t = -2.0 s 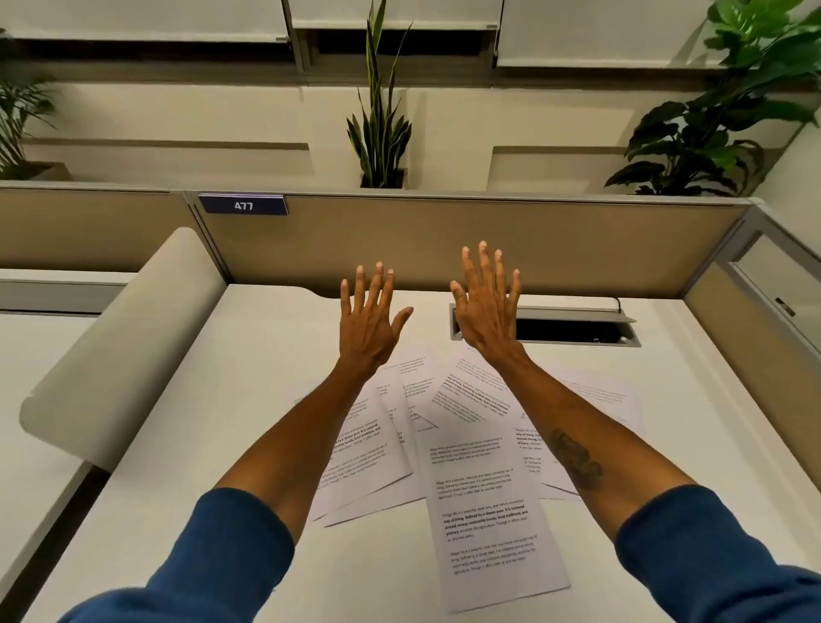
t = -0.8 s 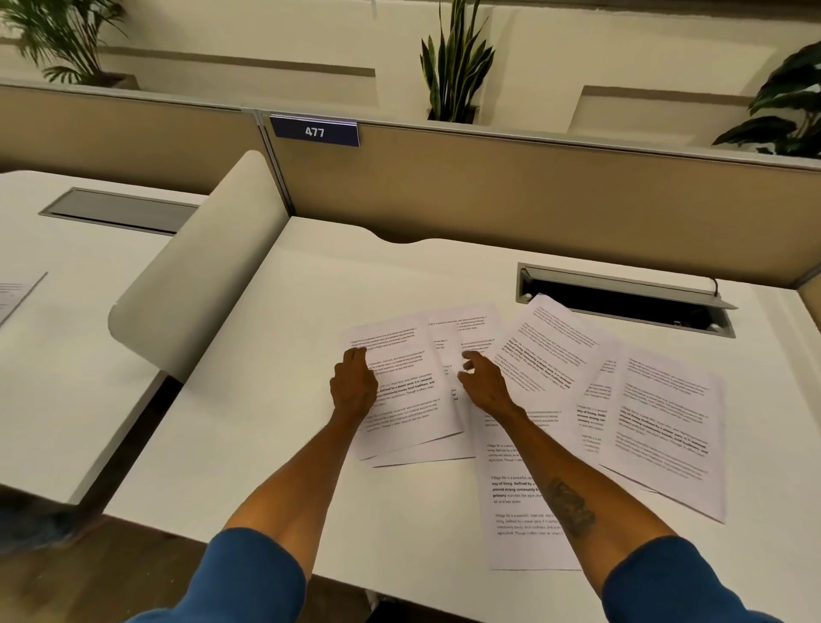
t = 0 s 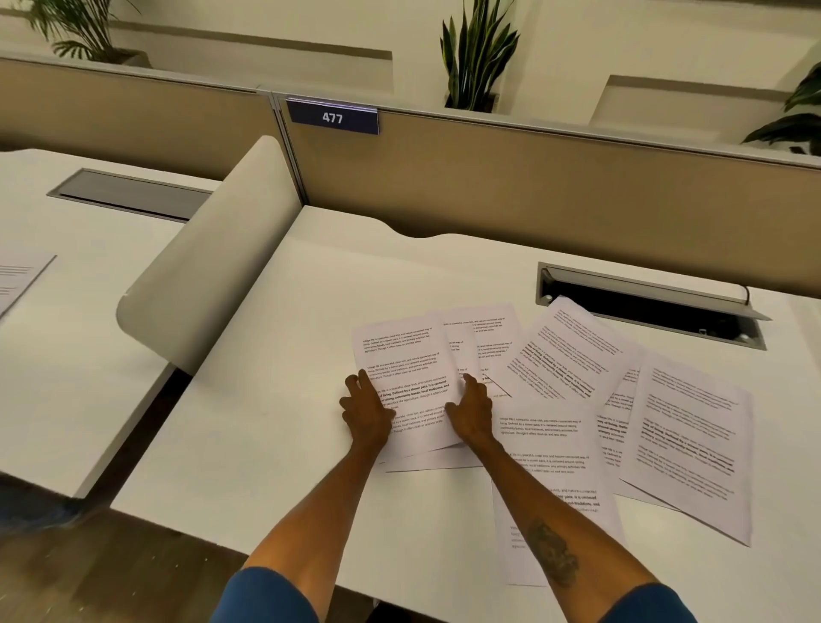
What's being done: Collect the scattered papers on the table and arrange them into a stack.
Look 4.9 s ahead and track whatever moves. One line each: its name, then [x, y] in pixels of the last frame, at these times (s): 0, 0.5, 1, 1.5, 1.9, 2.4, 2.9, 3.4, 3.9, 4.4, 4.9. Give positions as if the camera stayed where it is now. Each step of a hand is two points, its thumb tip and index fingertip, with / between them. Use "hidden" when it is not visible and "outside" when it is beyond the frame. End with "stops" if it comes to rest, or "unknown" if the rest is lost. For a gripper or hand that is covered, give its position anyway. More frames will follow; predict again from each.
printed paper sheet: [410, 385] [418, 385] [451, 361] [513, 369] [501, 375] [486, 373] [485, 347] [509, 359] [494, 384] hidden hidden
printed paper sheet: [554, 486] [554, 486] [554, 486] [554, 486] [559, 506] [564, 498] [602, 459] [587, 401] [562, 401] [556, 414] [543, 419]
printed paper sheet: [434, 452] [434, 452] [434, 452] [434, 452] [434, 452] [434, 452] [434, 452] [434, 452] [434, 452] [454, 401] [447, 400]
left hand: [392, 416]/[364, 377] [398, 406]/[361, 375] [418, 363]/[408, 362] [475, 362]/[469, 358] [467, 368]/[462, 364] [452, 366]/[450, 365] [448, 342]/[448, 341] [499, 356]/[497, 358] [514, 380]/[517, 389] [433, 403]/[388, 384] [414, 395]/[392, 382]
right hand: [451, 405]/[468, 377] [456, 393]/[455, 383] [491, 385]/[491, 371] [567, 395]/[559, 389] [588, 484]/[621, 461] [587, 480]/[597, 463] [642, 452]/[645, 440] [627, 400]/[628, 390] [601, 390]/[600, 381] [596, 403]/[598, 393] [581, 406]/[583, 396]

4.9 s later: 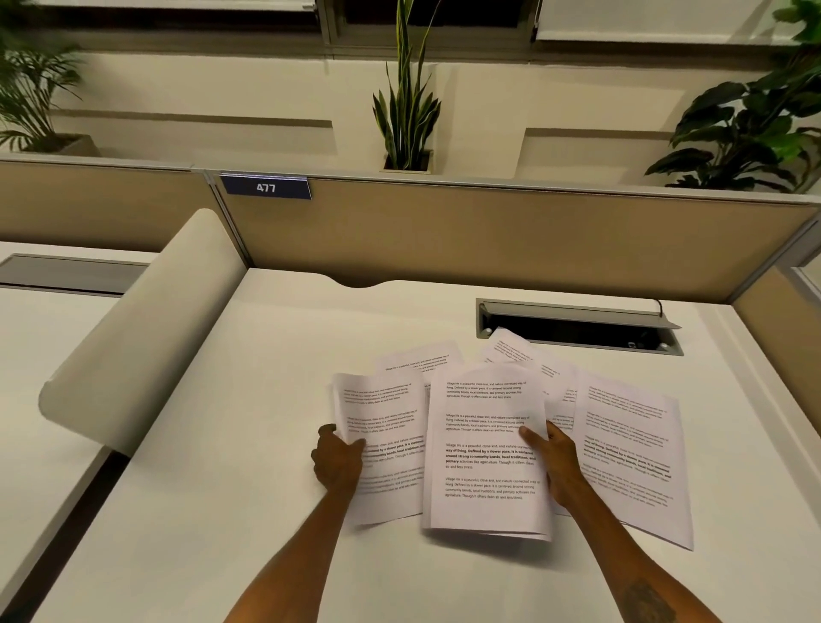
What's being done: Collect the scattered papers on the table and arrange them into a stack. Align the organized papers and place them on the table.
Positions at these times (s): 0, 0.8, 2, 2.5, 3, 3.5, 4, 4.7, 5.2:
printed paper sheet: [489, 450] [462, 417] [406, 401] [405, 398] [420, 389] hidden hidden hidden hidden
printed paper sheet: [382, 444] [406, 428] hidden hidden hidden hidden hidden hidden hidden
printed paper sheet: [520, 357] [520, 357] [516, 370] [513, 370] [550, 371] [559, 399] [547, 434] [530, 434] [526, 421]
left hand: [362, 443]/[340, 434] [404, 395]/[417, 398] [373, 393]/[373, 384] [374, 387]/[374, 379] [394, 383]/[392, 374] [438, 376]/[447, 374] [445, 414]/[441, 394] [451, 417]/[450, 399] [448, 417]/[448, 402]
right hand: [521, 432]/[523, 421] [500, 403]/[500, 392] [519, 424]/[560, 416] [531, 412]/[542, 412] [550, 414]/[553, 405] [531, 414]/[533, 399] [508, 432]/[517, 406] [509, 419]/[515, 401] [514, 418]/[513, 402]

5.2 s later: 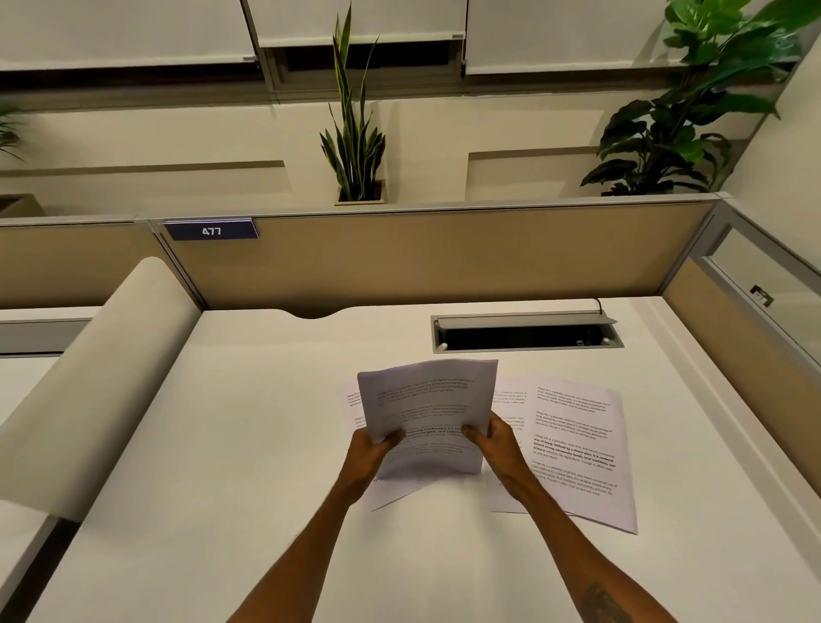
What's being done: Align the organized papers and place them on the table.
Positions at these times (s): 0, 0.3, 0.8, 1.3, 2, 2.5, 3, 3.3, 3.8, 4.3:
printed paper sheet: [428, 419] [433, 407] [469, 420] [471, 428] [461, 423] hidden hidden hidden hidden hidden
printed paper sheet: [579, 450] [579, 450] [577, 447] [572, 447] [577, 422] [497, 419] [472, 429] [458, 410] [422, 410] [429, 402]
left hand: [403, 432]/[403, 418] [408, 417]/[407, 408] [442, 422]/[439, 419] [445, 426]/[443, 426] [438, 425]/[434, 422] [454, 426]/[457, 426] [418, 412]/[434, 414] [426, 419]/[426, 414] [401, 425]/[397, 407] [401, 406]/[402, 408]
right hand: [465, 425]/[464, 409] [475, 406]/[478, 396] [591, 451]/[616, 446] [608, 463]/[626, 450] [607, 443]/[608, 431] [530, 431]/[530, 418] [499, 437]/[499, 420] [482, 424]/[487, 405] [453, 416]/[456, 396] [466, 392]/[464, 384]

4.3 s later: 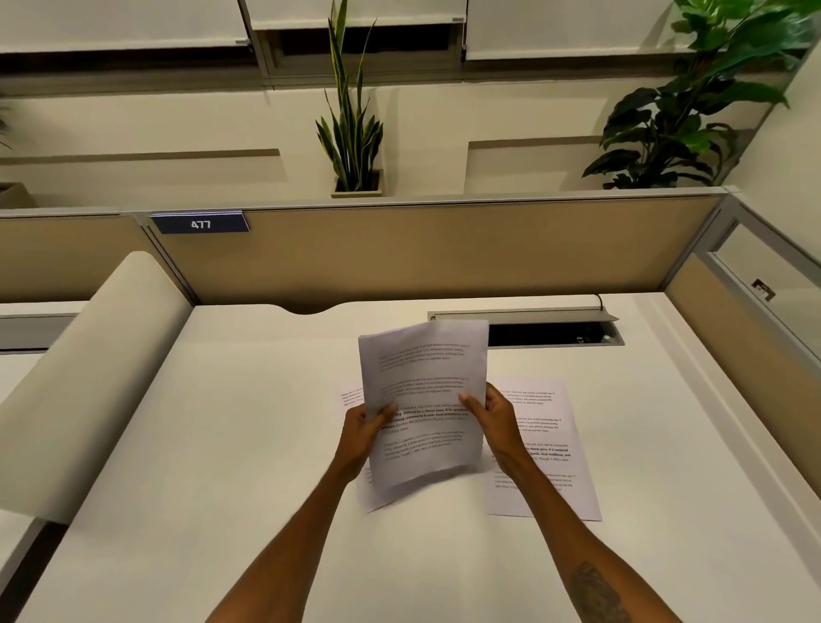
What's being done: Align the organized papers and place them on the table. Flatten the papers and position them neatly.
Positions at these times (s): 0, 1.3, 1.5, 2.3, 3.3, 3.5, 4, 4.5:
printed paper sheet: [425, 403] [419, 429] [418, 427] hidden hidden hidden hidden hidden
printed paper sheet: [541, 447] [530, 418] [511, 410] [458, 424] [473, 424] [462, 418] [447, 397] [438, 408]
printed paper sheet: [366, 437] [366, 437] [366, 437] [366, 437] [373, 403] [366, 408] [358, 437] [352, 439]
left hand: [395, 409]/[397, 410] [389, 428]/[387, 428] [404, 426]/[400, 423] [383, 421]/[384, 420] [376, 429]/[368, 423] [381, 424]/[380, 421] [377, 409]/[399, 413] [397, 430]/[392, 411]
right hand: [463, 394]/[461, 386] [568, 430]/[569, 419] [547, 422]/[548, 411] [488, 432]/[486, 415] [498, 425]/[496, 410] [487, 418]/[483, 405] [476, 405]/[474, 389] [469, 422]/[471, 402]

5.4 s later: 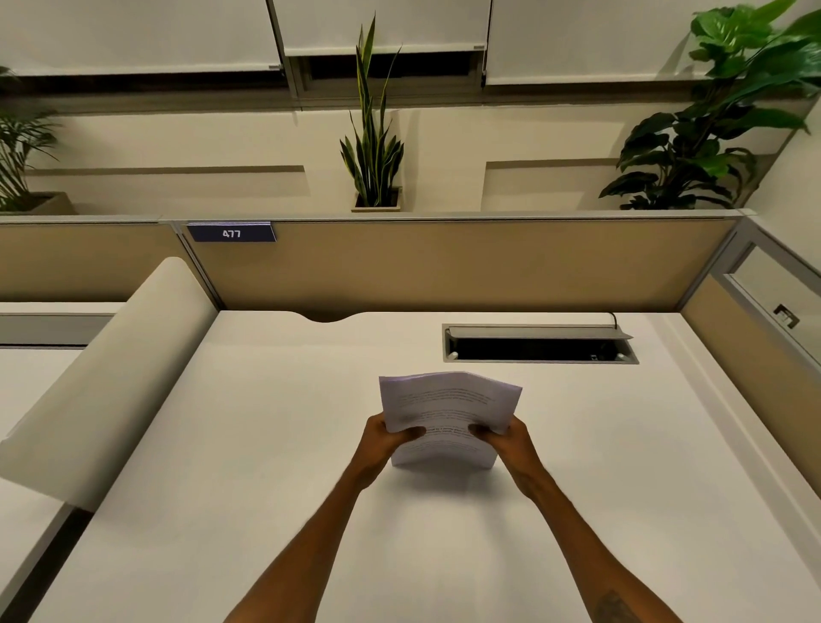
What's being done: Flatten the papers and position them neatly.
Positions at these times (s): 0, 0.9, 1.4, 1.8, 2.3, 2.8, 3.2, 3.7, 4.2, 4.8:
printed paper sheet: [448, 420] [449, 420] [419, 373] [460, 404] [457, 418] [451, 430] [453, 430] [455, 431] [455, 437] [470, 399]
left hand: [421, 430]/[419, 409] [418, 424]/[424, 410] [399, 396]/[398, 380] [380, 392]/[384, 382] [402, 433]/[399, 430] [401, 442]/[400, 426] [403, 446]/[402, 432] [402, 446]/[401, 433] [403, 449]/[402, 435] [384, 386]/[395, 385]
right hand: [472, 425]/[475, 405] [478, 420]/[476, 408] [472, 416]/[475, 393] [501, 429]/[499, 412] [496, 426]/[497, 419] [498, 440]/[501, 431] [499, 440]/[504, 427] [501, 446]/[505, 434] [503, 449]/[507, 432] [512, 428]/[511, 412]

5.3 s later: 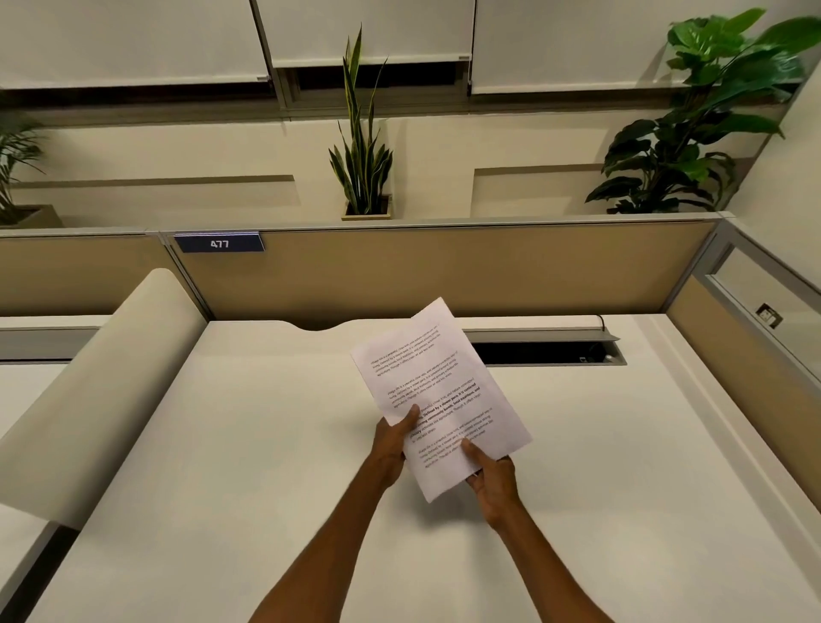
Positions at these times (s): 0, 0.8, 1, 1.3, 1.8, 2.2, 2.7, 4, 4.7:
printed paper sheet: [440, 398] [437, 425] [445, 433] [446, 432] [444, 426] [443, 434] [437, 430] [427, 465] [396, 381]
left hand: [421, 415]/[418, 406] [410, 440]/[414, 425] [412, 440]/[416, 425] [414, 436]/[416, 422] [409, 443]/[413, 433] [415, 449]/[415, 428] [413, 438]/[411, 433] [375, 466]/[375, 463] [350, 380]/[347, 377]
right hand: [461, 449]/[471, 428] [473, 446]/[473, 429] [474, 440]/[475, 425] [477, 437]/[476, 425] [482, 449]/[478, 433] [486, 452]/[479, 436] [483, 446]/[482, 437] [477, 472]/[473, 465] [441, 391]/[439, 385]

